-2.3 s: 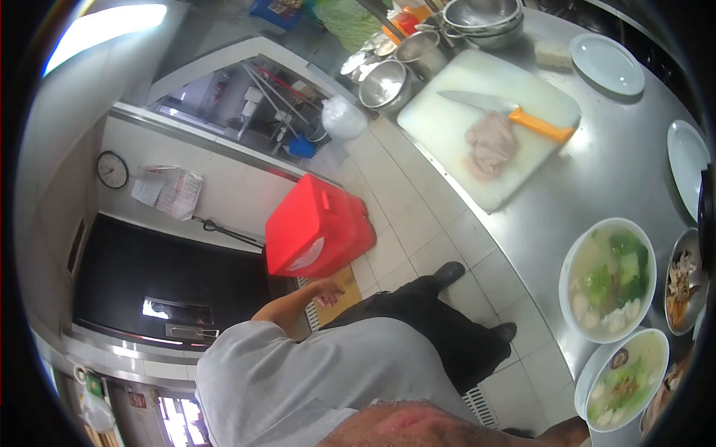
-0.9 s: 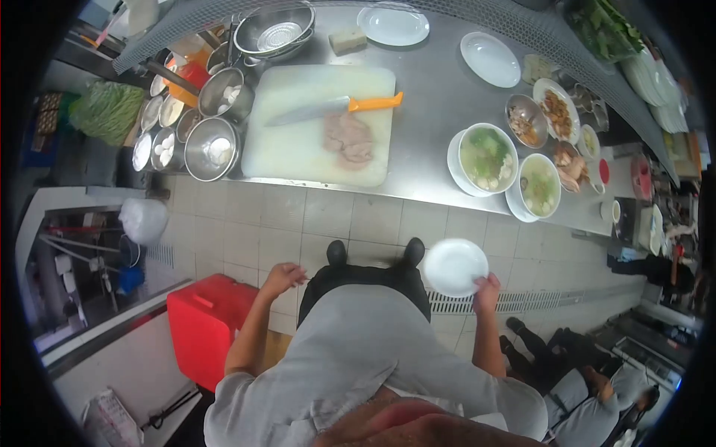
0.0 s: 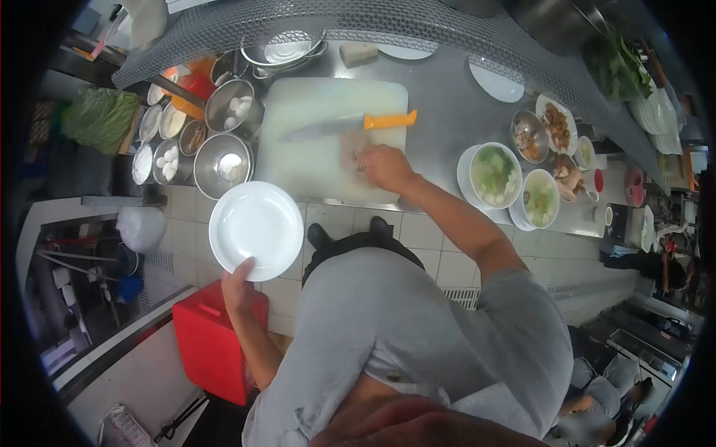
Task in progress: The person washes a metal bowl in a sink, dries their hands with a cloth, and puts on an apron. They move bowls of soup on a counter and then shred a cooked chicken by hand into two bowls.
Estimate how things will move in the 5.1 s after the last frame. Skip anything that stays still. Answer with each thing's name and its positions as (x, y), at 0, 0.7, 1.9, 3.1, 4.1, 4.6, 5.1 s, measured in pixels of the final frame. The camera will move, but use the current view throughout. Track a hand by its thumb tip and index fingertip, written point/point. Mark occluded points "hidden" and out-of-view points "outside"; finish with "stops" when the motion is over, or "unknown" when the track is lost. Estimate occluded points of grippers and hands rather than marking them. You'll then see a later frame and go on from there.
round white plate: (256, 230) (239, 243) (240, 207) (434, 93) (445, 98) stops
beige wiping cloth: (358, 154) (374, 77) (427, 221) (425, 171) stops
left hand: (248, 260)/(242, 241) (234, 269)/(230, 253) (224, 232)/(221, 213) (430, 103)/(429, 103) (349, 209)/(356, 202) (350, 215)/(356, 205) (388, 126)/(391, 116)
right hand: (368, 166)/(362, 154) (393, 77)/(383, 72) (446, 213)/(441, 204) (422, 206)/(421, 202) (421, 265)/(431, 257) (421, 313)/(418, 316) (487, 281)/(485, 281)

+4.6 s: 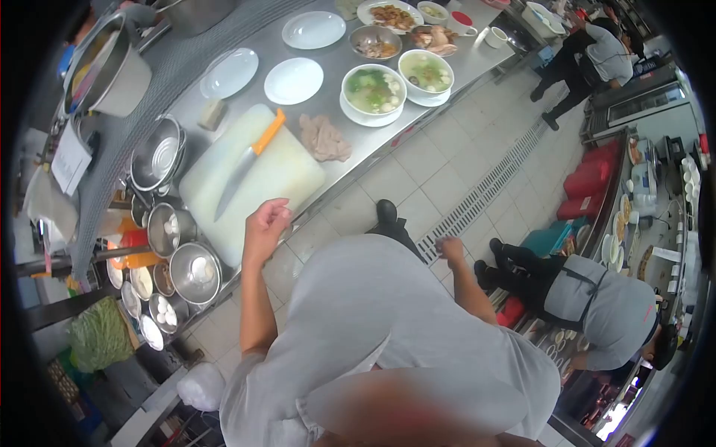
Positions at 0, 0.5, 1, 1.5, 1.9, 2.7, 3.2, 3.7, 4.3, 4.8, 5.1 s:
knife with orange handle: (249, 158) (247, 163) (210, 173) stops
metal bowl of cooked chicken: (434, 39) (434, 39) (434, 39) (434, 39) (434, 39) (460, 34) (375, 67) (261, 154) (253, 155) stops
steel mixing bowl: (196, 273) (196, 273) (196, 273) (196, 273) (196, 273) (196, 273) (196, 273) (198, 269) (192, 365) (206, 342) (230, 367)
cooked chicken breast piece: hidden hidden hidden hidden hidden (467, 46) (396, 81) (277, 159) (271, 160) stops
left hand: (287, 212)/(286, 202) (268, 137)/(264, 130) (224, 144)/(221, 141) (283, 181)/(278, 177) (319, 162)/(319, 160) (336, 169)/(330, 168) (244, 229)/(234, 228) (183, 295)/(183, 301) (206, 368)/(204, 362) (214, 369)/(212, 366) (230, 389)/(222, 385)
right hand: (436, 239)/(437, 242) (458, 166)/(458, 168) (433, 164)/(433, 159) (355, 155)/(342, 141) (466, 79)/(464, 83) (471, 48)/(469, 46) (406, 77)/(401, 75) (288, 159)/(289, 157) (296, 202)/(302, 198) (248, 268)/(251, 260) (209, 337)/(212, 334)

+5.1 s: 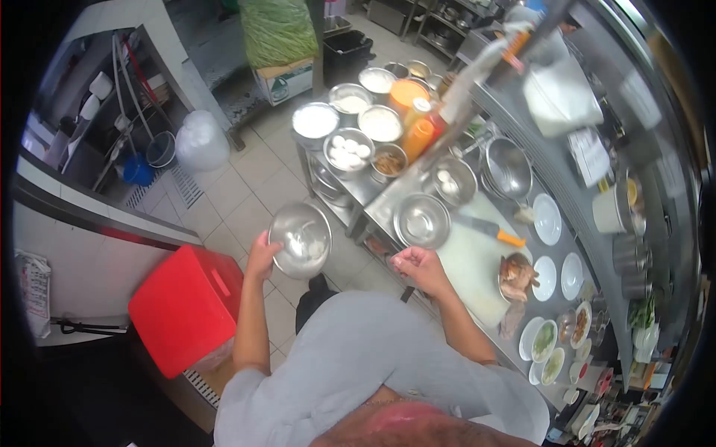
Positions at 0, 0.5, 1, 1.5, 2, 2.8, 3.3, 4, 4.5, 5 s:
steel mixing bowl: (300, 240) (257, 141) (219, 110) (303, 43) (358, 8) outside outside outside outside outside
left hand: (280, 245)/(281, 231) (234, 151)/(240, 141) (204, 113)/(211, 110) (287, 39)/(295, 41) (345, 5)/(351, 7) outside outside outside outside outside
right hand: (398, 260)/(397, 262) (343, 161)/(343, 165) (287, 64)/(288, 67) (356, 42)/(355, 46) (393, 7)/(390, 10) outside outside outside outside outside

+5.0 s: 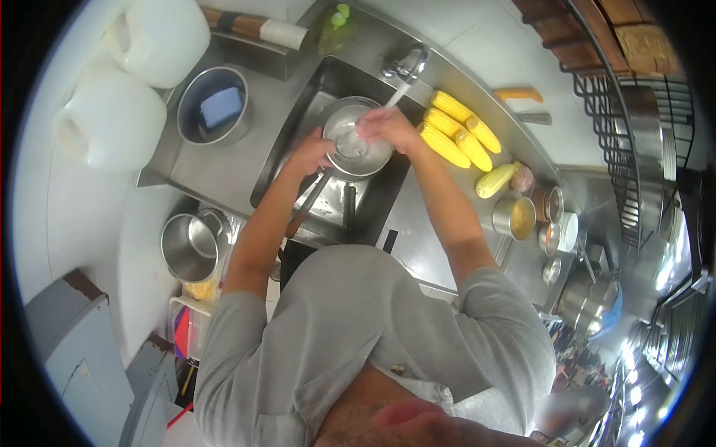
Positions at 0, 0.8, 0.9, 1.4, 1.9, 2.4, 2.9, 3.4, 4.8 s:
steel mixing bowl: (357, 141) (365, 151) (365, 151) (358, 135) (382, 141) (339, 144) (296, 169) (444, 247) (397, 440)
left hand: (336, 147)/(338, 130) (407, 124)/(394, 105) (398, 113)/(391, 105) (340, 112)/(344, 112) (363, 122)/(365, 119) (319, 161)/(335, 162) (301, 185)/(328, 186) (441, 239)/(442, 240) (446, 438)/(445, 438)
right hand: (368, 119)/(365, 119) (380, 131)/(377, 131) (374, 133)/(377, 124) (374, 116)/(375, 110) (390, 91)/(387, 89) (409, 67)/(404, 68) (408, 103)/(382, 120) (461, 322)/(453, 317) (392, 443)/(389, 446)

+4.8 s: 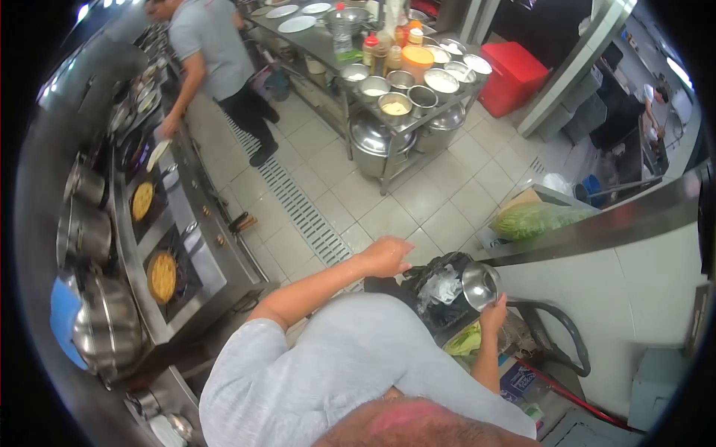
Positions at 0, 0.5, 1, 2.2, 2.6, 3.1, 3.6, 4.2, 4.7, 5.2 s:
steel mixing bowl: (481, 286) (507, 139) (553, 122) (478, 14) outside outside outside outside outside outside
left hand: (408, 268)/(410, 248) (489, 139)/(489, 130) (533, 89)/(533, 87) (474, 11)/(468, 13) outside outside outside outside/(401, 0) outside outside
right hand: (492, 303)/(502, 291) (520, 148)/(525, 146) (560, 129)/(563, 128) (485, 16)/(482, 17) outside outside outside outside outside outside

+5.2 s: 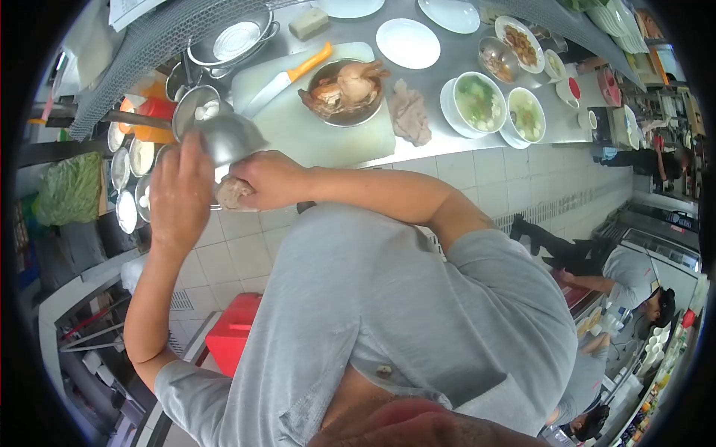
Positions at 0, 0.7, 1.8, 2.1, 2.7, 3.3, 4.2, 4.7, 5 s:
beige wiping cloth: (409, 113) (410, 104) (414, 81) stops
steel mixing bowl: (227, 140) (375, 154) (420, 132) (418, 132) (416, 130) (420, 129) (439, 120) stops
cooked chicken breast piece: (233, 192) (376, 158) (419, 137) (417, 136) (415, 134) (420, 134) (438, 122) stops
white bowl of mushroom-topped soup with saucer: (525, 115) (525, 115) (528, 117) (532, 112) (546, 101) stops
white bowl of leafy green soup with saucer: (478, 103) (478, 103) (478, 103) (478, 103) (478, 103) (476, 103) (500, 110) (509, 106) (509, 106)
left hand: (196, 174)/(198, 165) (341, 156)/(342, 158) (401, 134)/(398, 137) (401, 134)/(398, 136) (396, 134)/(393, 136) (401, 132)/(398, 135) (421, 128)/(412, 133) (315, 101)/(300, 93) (326, 121)/(315, 127)
right hand: (244, 201)/(243, 184) (415, 126)/(415, 124) (512, 140)/(506, 138) (519, 138)/(515, 136) (538, 126)/(536, 124) (501, 124)/(499, 126) (518, 124)/(514, 125) (509, 114)/(512, 116) (487, 61)/(488, 62)

